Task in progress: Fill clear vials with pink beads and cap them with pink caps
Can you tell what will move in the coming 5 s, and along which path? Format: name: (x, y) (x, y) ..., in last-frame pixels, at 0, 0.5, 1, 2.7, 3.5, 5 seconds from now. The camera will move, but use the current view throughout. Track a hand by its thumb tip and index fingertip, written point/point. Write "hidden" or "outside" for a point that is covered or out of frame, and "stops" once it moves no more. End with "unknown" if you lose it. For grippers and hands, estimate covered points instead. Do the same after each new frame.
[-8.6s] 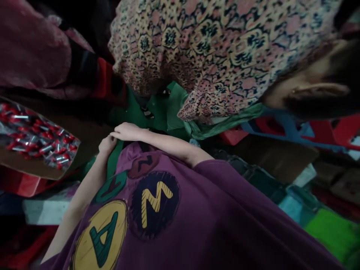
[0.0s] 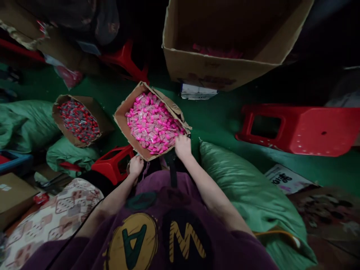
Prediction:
cardboard box full of pink-capped vials: (152, 122) (148, 122) (153, 125) (171, 130) (171, 134) (172, 135)
left hand: (142, 160)/(142, 159) (152, 163)/(152, 163) (163, 160)/(164, 161) (205, 155)/(210, 153) (187, 170)/(182, 167) unknown
right hand: (177, 143)/(177, 139) (174, 150)/(176, 146) (187, 146)/(188, 144) (228, 123)/(220, 125) (207, 128)/(199, 124) (153, 112)/(156, 112)

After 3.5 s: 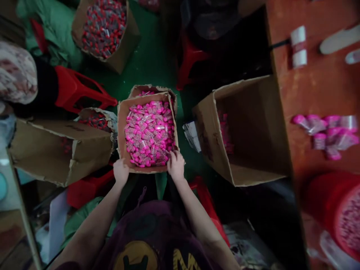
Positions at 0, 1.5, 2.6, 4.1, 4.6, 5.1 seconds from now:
cardboard box full of pink-capped vials: (148, 133) (148, 133) (154, 126) stops
nearly empty cardboard box: (245, 131) (245, 131) (245, 131) (245, 131) (248, 133) (255, 132)
red plastic stool: (207, 206) (207, 206) (207, 206) (207, 206) (214, 229) (236, 250)
right hand: (170, 160)/(170, 151) (160, 105)/(162, 107) (190, 114)/(197, 114) (88, 250)/(88, 210) (258, 233)/(248, 225) (299, 256)/(285, 244)

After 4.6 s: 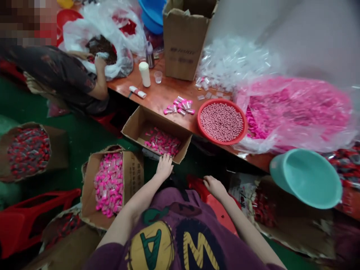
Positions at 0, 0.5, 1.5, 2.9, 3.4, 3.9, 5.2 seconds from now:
nearly empty cardboard box: (157, 135) (158, 132) (155, 126) stops
red plastic stool: (213, 204) (228, 196) hidden (259, 136) hidden hidden hidden
handful of clear vials: hidden hidden hidden (237, 79) (225, 92) (242, 100) (227, 126)
left hand: (172, 164)/(171, 158) (182, 144)/(181, 146) (206, 127)/(205, 126) (228, 101)/(226, 93) unknown
right hand: (204, 180)/(202, 180) (216, 172)/(212, 172) (228, 131)/(221, 127) (234, 104)/(233, 99) (220, 98)/(223, 93) unknown

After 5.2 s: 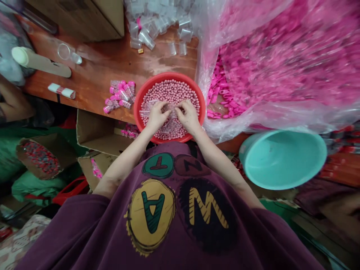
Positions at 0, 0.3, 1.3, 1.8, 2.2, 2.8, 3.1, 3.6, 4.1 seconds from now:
clear vial: hidden hidden (178, 103) (175, 111) (173, 109) (171, 110) (173, 109) (174, 111) (175, 112)
pink caps: hidden hidden (214, 103) (173, 101) (173, 98) (172, 101) (171, 99) (172, 102) (178, 102)
left hand: (171, 113)/(173, 105) (167, 104)/(170, 105) (181, 107)/(182, 104) (178, 114)/(182, 111) (177, 110)/(177, 109) (173, 111)/(177, 108) (175, 108)/(176, 107) (176, 109)/(176, 110) (177, 110)/(177, 109)
right hand: (174, 108)/(174, 110) (178, 108)/(176, 108) (217, 94)/(216, 95) (179, 102)/(178, 101) (180, 102)/(178, 99) (179, 104)/(176, 103) (178, 103)/(178, 100) (177, 107)/(175, 106) (181, 109)/(180, 101)

